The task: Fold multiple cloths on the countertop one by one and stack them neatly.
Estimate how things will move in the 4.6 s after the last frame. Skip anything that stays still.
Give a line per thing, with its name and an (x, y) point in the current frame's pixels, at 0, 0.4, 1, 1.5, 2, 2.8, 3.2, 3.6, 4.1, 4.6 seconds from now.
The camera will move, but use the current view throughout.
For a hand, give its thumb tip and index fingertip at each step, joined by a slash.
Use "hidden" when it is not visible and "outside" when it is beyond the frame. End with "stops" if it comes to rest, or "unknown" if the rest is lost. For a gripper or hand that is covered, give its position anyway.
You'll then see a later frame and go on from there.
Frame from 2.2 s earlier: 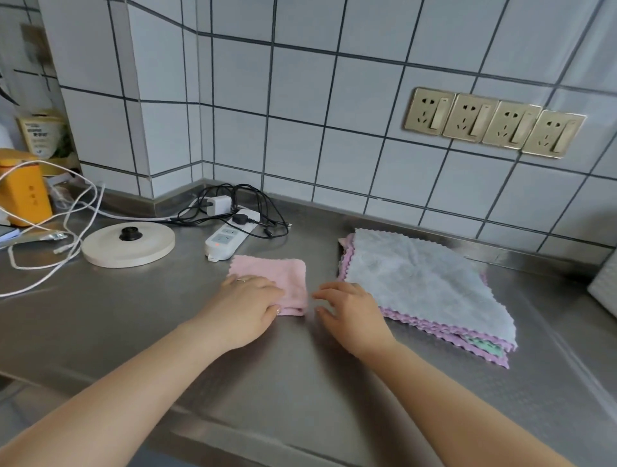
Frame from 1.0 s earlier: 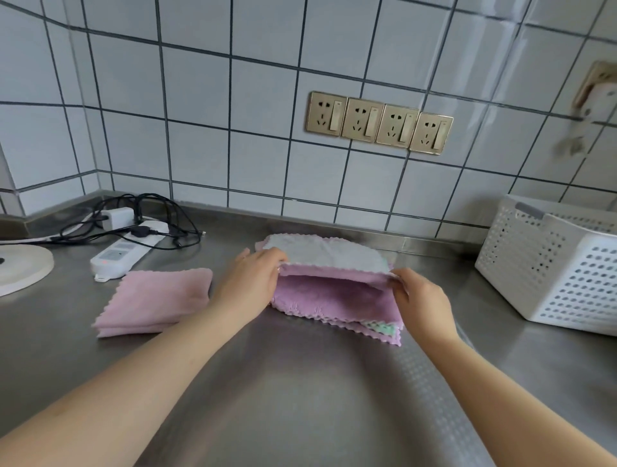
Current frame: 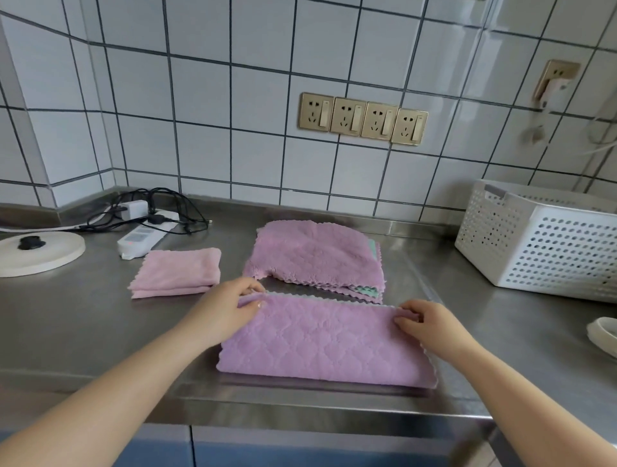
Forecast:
purple quilted cloth with grey back: (326, 339) (325, 334) (326, 330) (325, 328) (314, 328) (317, 313) (273, 333) (268, 330) (255, 315) (276, 337)
left hand: (259, 301)/(266, 295) (257, 285)/(252, 280) (274, 287)/(281, 275) (310, 332)/(302, 301) (393, 381)/(417, 376) (294, 306)/(317, 297) (219, 340)/(235, 314) (220, 360)/(230, 330) (283, 348)/(267, 300) (261, 340)/(245, 305)
right hand: (398, 319)/(398, 323) (393, 305)/(393, 300) (377, 296)/(375, 283) (337, 339)/(346, 309) (399, 317)/(390, 302) (367, 276)/(357, 291) (292, 293)/(300, 300) (286, 287)/(293, 287) (262, 329)/(263, 308) (306, 320)/(325, 317)

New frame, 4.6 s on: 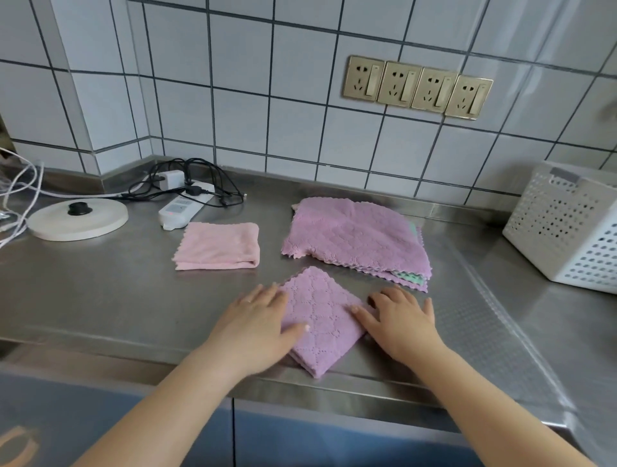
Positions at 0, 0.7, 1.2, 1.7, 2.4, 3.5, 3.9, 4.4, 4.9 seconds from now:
purple quilted cloth with grey back: (321, 320) (309, 278) (236, 212) (222, 230) (224, 235) stops
grey quilted cloth with purple back: (357, 237) (357, 237) (357, 237) (357, 237) (357, 237) (358, 225) (359, 219) (365, 256) (385, 343)
left hand: (307, 321)/(288, 284) (291, 266)/(288, 259) (212, 209)/(209, 184) (198, 231)/(201, 219) (216, 240)/(213, 224) (336, 245)/(334, 249) (312, 228)/(313, 235) (320, 246)/(321, 250) (316, 300)/(309, 302)
right hand: (350, 304)/(367, 301) (343, 251)/(346, 238) (271, 213)/(263, 201) (247, 225)/(244, 219) (227, 242)/(241, 224) (372, 262)/(373, 255) (409, 256)/(400, 252) (442, 258)/(449, 271) (453, 330)/(450, 339)

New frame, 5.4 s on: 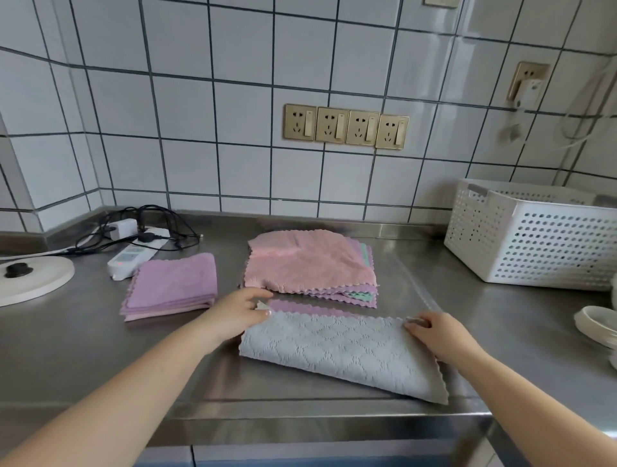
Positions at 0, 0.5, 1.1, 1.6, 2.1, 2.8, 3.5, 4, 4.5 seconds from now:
grey quilted cloth with purple back: (339, 349) (347, 344) (343, 325) (346, 342) (337, 340) (333, 334) (293, 340) (279, 341) (292, 345)
left hand: (272, 314)/(276, 297) (278, 312)/(279, 291) (342, 343)/(347, 326) (300, 342)/(302, 317) (399, 396)/(418, 390) (308, 331)/(323, 323) (248, 354)/(256, 329) (284, 359)/(270, 316) (279, 326)/(271, 292)
right hand: (406, 321)/(413, 331) (415, 321)/(419, 329) (350, 337)/(339, 312) (391, 361)/(391, 334) (424, 336)/(416, 318) (359, 311)/(354, 299) (298, 298)/(304, 291) (284, 337)/(278, 314) (309, 337)/(318, 317)

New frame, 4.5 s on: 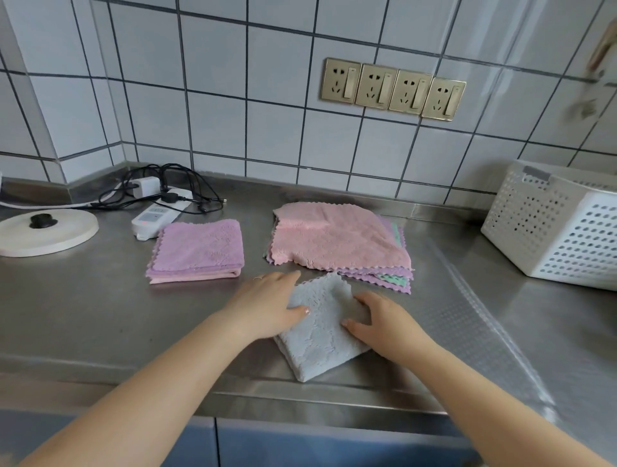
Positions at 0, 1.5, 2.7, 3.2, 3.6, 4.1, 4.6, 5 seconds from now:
grey quilted cloth with purple back: (323, 325) (199, 237) stops
green quilted cloth with pink back: (337, 238) (337, 238) (338, 233) (335, 226) (353, 235) (346, 318) (345, 342) (333, 317)
left hand: (311, 305)/(302, 267) (174, 230)/(174, 217) (288, 241)/(292, 241) (319, 247)/(314, 250) (310, 225)/(309, 230) (310, 314)/(306, 322) (280, 315)/(276, 312) (257, 281)/(260, 268)
right hand: (341, 319)/(350, 298) (239, 237)/(229, 224) (351, 261)/(338, 254) (386, 251)/(381, 253) (397, 231)/(389, 225) (407, 334)/(407, 339) (414, 337)/(414, 337) (386, 284)/(391, 283)

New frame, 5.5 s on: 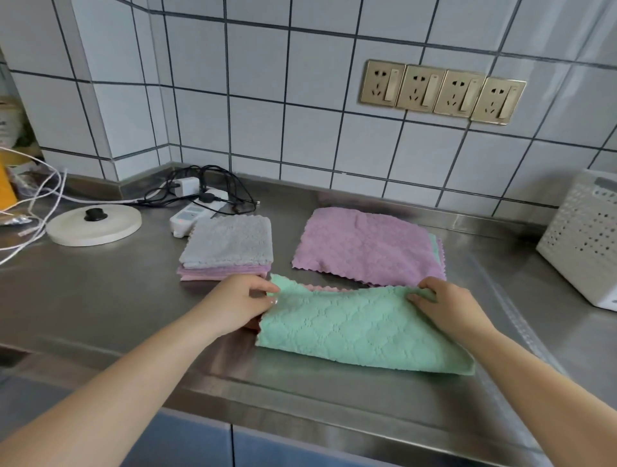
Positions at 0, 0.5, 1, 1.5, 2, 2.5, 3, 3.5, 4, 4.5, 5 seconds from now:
green quilted cloth with pink back: (359, 325) (356, 322) (357, 327) (365, 334) (359, 330) (361, 331) (355, 335) (366, 354) (297, 338) (293, 333) (294, 334)
left hand: (275, 297)/(282, 286) (280, 306)/(277, 273) (284, 320)/(278, 274) (284, 328)/(294, 294) (349, 322)/(337, 289) (372, 340)/(382, 330) (465, 387)/(444, 365) (356, 324)/(349, 292) (245, 313)/(249, 308) (255, 299)/(268, 279) (292, 354)/(290, 302)
right hand: (408, 292)/(415, 297) (416, 292)/(418, 293) (435, 321)/(446, 301) (454, 337)/(458, 315) (367, 328)/(374, 298) (431, 335)/(433, 313) (477, 353)/(464, 333) (410, 342)/(414, 321) (318, 296)/(321, 270) (313, 288)/(313, 261) (299, 325)/(318, 292)

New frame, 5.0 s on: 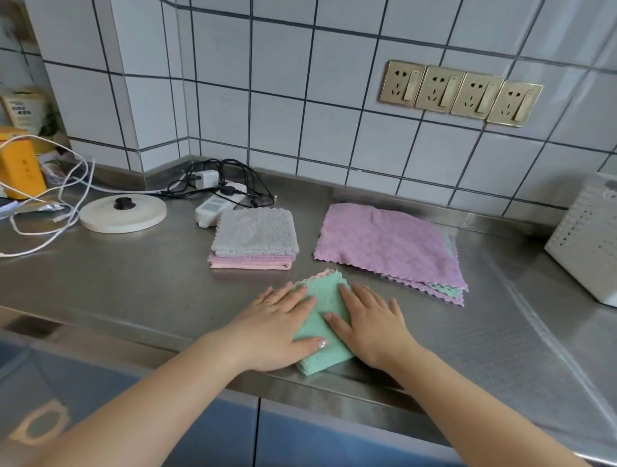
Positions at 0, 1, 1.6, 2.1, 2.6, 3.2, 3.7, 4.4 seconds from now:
green quilted cloth with pink back: (323, 320) (310, 263) (257, 220) (262, 242) (266, 228) (258, 227) stops
grey quilted cloth with purple back: (389, 245) (389, 245) (389, 245) (389, 245) (389, 245) (390, 235) (393, 227) (415, 312)
left hand: (323, 338)/(317, 290) (289, 239)/(290, 225) (236, 207)/(240, 191) (261, 228)/(263, 210) (286, 216)/(291, 213) (361, 257)/(363, 255) (352, 239)/(355, 240) (367, 304)/(384, 298)
right hand: (327, 312)/(341, 282) (343, 238)/(352, 217) (284, 219)/(281, 211) (265, 219)/(261, 207) (309, 240)/(313, 231) (405, 278)/(403, 265) (431, 263)/(424, 257) (497, 337)/(485, 336)

